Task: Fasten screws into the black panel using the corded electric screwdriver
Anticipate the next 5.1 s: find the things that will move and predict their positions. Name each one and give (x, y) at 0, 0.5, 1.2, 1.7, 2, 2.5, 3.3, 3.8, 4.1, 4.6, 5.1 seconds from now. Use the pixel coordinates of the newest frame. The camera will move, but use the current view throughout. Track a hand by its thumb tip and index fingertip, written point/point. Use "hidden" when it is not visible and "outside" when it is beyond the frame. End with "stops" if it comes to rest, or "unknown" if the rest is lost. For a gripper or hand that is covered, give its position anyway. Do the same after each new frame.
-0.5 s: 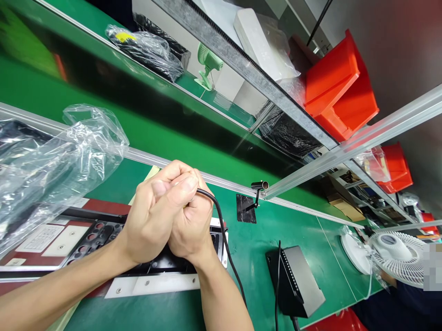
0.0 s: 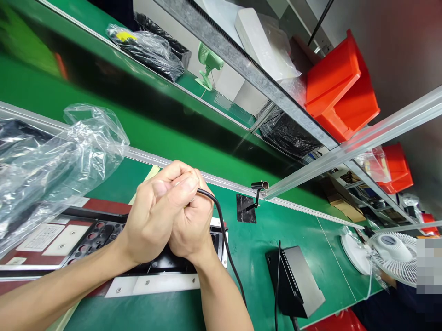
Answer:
right hand: (158, 186)/(166, 198) (156, 188)/(170, 200) (165, 188)/(168, 201) (167, 186)/(169, 199) (170, 187)/(170, 199) (159, 189)/(170, 200) (152, 189)/(169, 199) (155, 190)/(169, 199) (146, 193)/(166, 198) (145, 192)/(167, 199) (154, 186)/(163, 198)

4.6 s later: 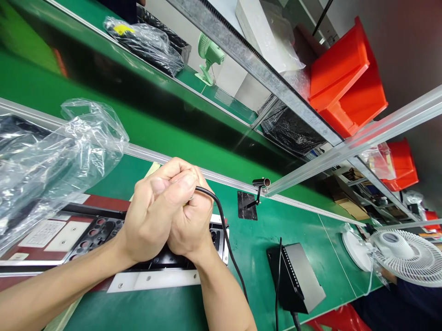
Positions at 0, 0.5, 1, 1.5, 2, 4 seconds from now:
right hand: (144, 189)/(167, 196) (153, 182)/(163, 195) (153, 181)/(163, 197) (153, 183)/(160, 195) (155, 182)/(166, 194) (162, 183)/(163, 178)

